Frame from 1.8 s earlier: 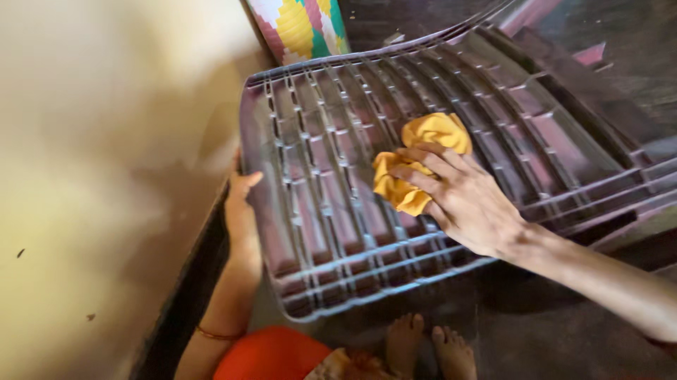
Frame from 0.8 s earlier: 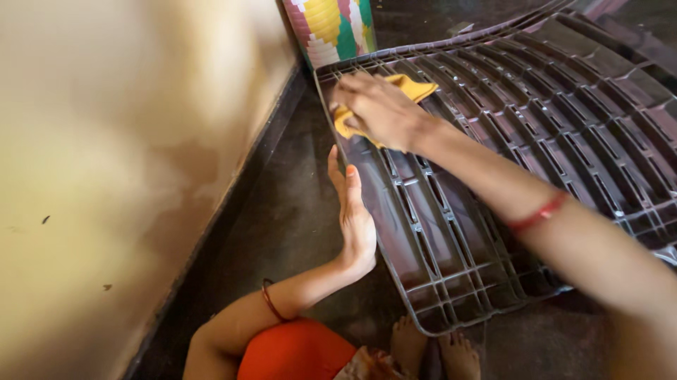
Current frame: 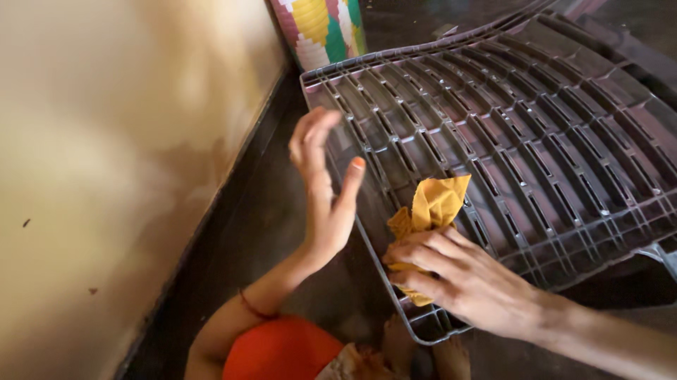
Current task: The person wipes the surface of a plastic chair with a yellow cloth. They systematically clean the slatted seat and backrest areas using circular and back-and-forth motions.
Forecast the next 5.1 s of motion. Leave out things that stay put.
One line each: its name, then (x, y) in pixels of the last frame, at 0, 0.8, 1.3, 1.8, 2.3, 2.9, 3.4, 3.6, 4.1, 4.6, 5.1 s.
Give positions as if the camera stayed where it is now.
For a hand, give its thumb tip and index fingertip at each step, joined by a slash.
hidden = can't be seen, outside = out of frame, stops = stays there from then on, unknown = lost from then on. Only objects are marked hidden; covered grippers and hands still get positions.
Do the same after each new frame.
yellow cloth: (427, 224) (567, 156) (550, 222) (514, 152) (484, 107) (553, 201) (471, 105) (474, 106) (570, 203) (473, 93) (526, 162)
left hand: (364, 161)/(330, 121) (444, 232)/(441, 170) (442, 229)/(439, 171) (441, 225)/(447, 177) (444, 233)/(450, 181) (443, 230)/(449, 180) (441, 226)/(448, 179) (442, 232)/(456, 192) (448, 236)/(456, 188) stops
right hand: (426, 295)/(400, 277) (587, 168)/(576, 136) (543, 248)/(538, 199) (511, 145)/(494, 121) (475, 103)/(459, 81) (551, 224)/(535, 187) (469, 107)/(452, 82) (470, 111)/(457, 88) (570, 241)/(557, 200) (469, 113)/(456, 84) (527, 185)/(506, 152)

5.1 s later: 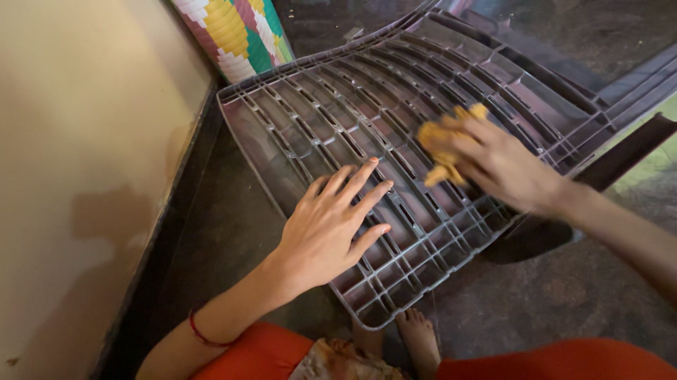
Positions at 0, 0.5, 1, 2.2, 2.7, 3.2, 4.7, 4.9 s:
yellow cloth: (446, 146) (451, 144) (410, 92) (397, 101) (407, 106) (466, 165) (432, 110) (425, 128)
right hand: (452, 166)/(428, 140) (442, 158)/(423, 136) (395, 105)/(378, 88) (406, 110)/(404, 88) (420, 122)/(421, 100) (476, 196)/(481, 176) (446, 107)/(442, 97) (442, 131)/(439, 121)

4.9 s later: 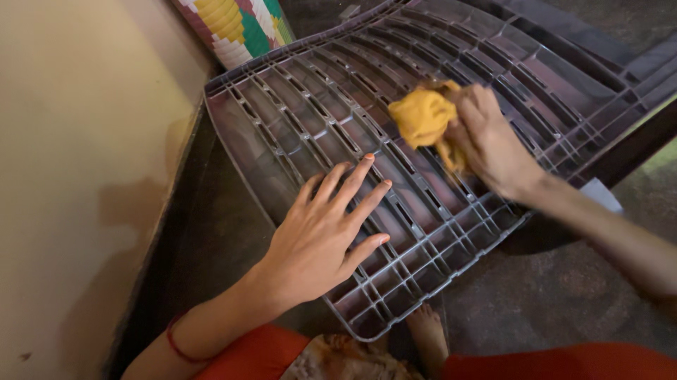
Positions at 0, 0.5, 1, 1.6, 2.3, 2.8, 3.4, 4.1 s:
yellow cloth: (429, 120) (399, 189) (461, 118) (407, 172) (461, 113) (398, 175) (470, 150) (390, 78)
right hand: (448, 123)/(445, 111) (421, 205)/(396, 199) (479, 95)/(469, 79) (426, 199)/(407, 188) (485, 110)/(477, 97) (417, 203)/(396, 191) (491, 156)/(499, 135) (400, 71)/(409, 60)

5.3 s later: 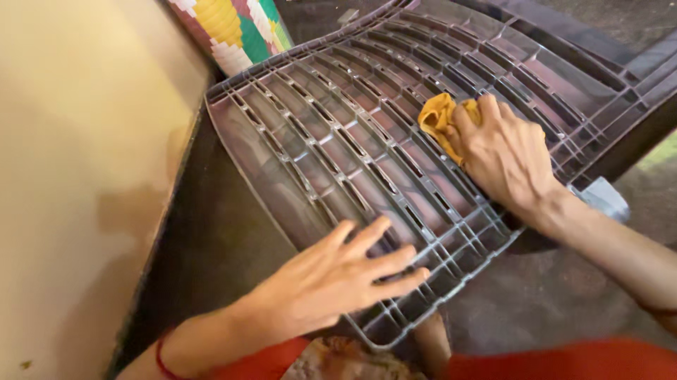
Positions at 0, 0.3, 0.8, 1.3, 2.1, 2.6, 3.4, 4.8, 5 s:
yellow cloth: (444, 122) (429, 102) (369, 88) (484, 155) (373, 97) (355, 111) (469, 195) (318, 100) (340, 114)
dark slatted plastic chair: (418, 151) (439, 160) (427, 162) (429, 164) (423, 160) (433, 162) stops
left hand: (342, 306)/(426, 277) (440, 337)/(472, 310) (411, 266)/(424, 205) (408, 258)/(418, 196) (412, 260)/(420, 198) (412, 261)/(423, 201) (409, 258)/(420, 199) (411, 264)/(422, 202) (410, 265)/(422, 203)
right hand: (448, 131)/(466, 122) (437, 113)/(445, 97) (379, 98)/(361, 84) (494, 178)/(474, 150) (332, 103)/(328, 96) (357, 108)/(354, 109) (467, 191)/(456, 176) (315, 85)/(323, 92) (335, 97)/(340, 105)

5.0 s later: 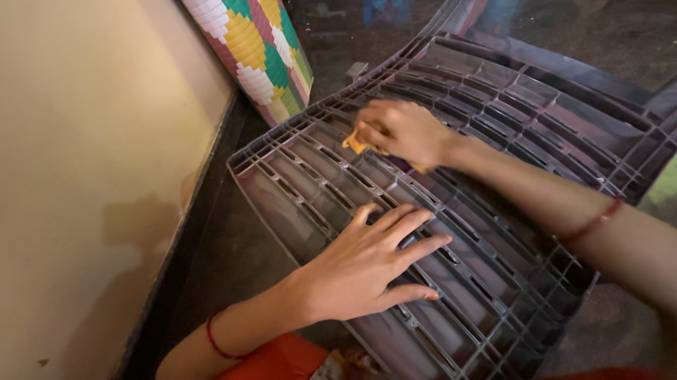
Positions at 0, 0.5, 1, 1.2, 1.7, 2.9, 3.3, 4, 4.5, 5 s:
yellow cloth: (364, 142) (419, 179) (446, 202) (450, 202) (454, 244) (494, 160) (479, 200) (417, 167) (353, 134) (412, 167)
left hand: (433, 299)/(446, 237) (432, 300)/(445, 237) (432, 302)/(443, 240) (430, 298)/(438, 220) (419, 295)/(406, 200) (422, 294)/(404, 202) stops
right hand: (361, 127)/(363, 134) (423, 173)/(416, 170) (447, 208)/(449, 195) (445, 225)/(444, 206) (431, 289)/(411, 262) (502, 153)/(507, 144) (490, 253)/(483, 203) (415, 181)/(402, 147) (357, 131)/(352, 100) (416, 175)/(419, 147)

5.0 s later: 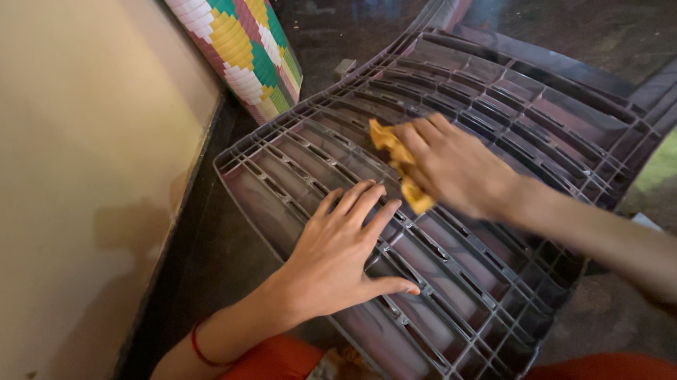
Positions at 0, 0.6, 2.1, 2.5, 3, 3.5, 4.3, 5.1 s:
yellow cloth: (400, 163) (489, 227) (421, 175) (505, 236) (418, 184) (336, 132) (506, 238) (463, 140)
right hand: (404, 171)/(406, 142) (496, 253)/(486, 215) (433, 187)/(430, 158) (518, 270)/(507, 214) (423, 183)/(408, 153) (337, 127)/(328, 105) (531, 244)/(525, 224) (453, 143)/(444, 127)

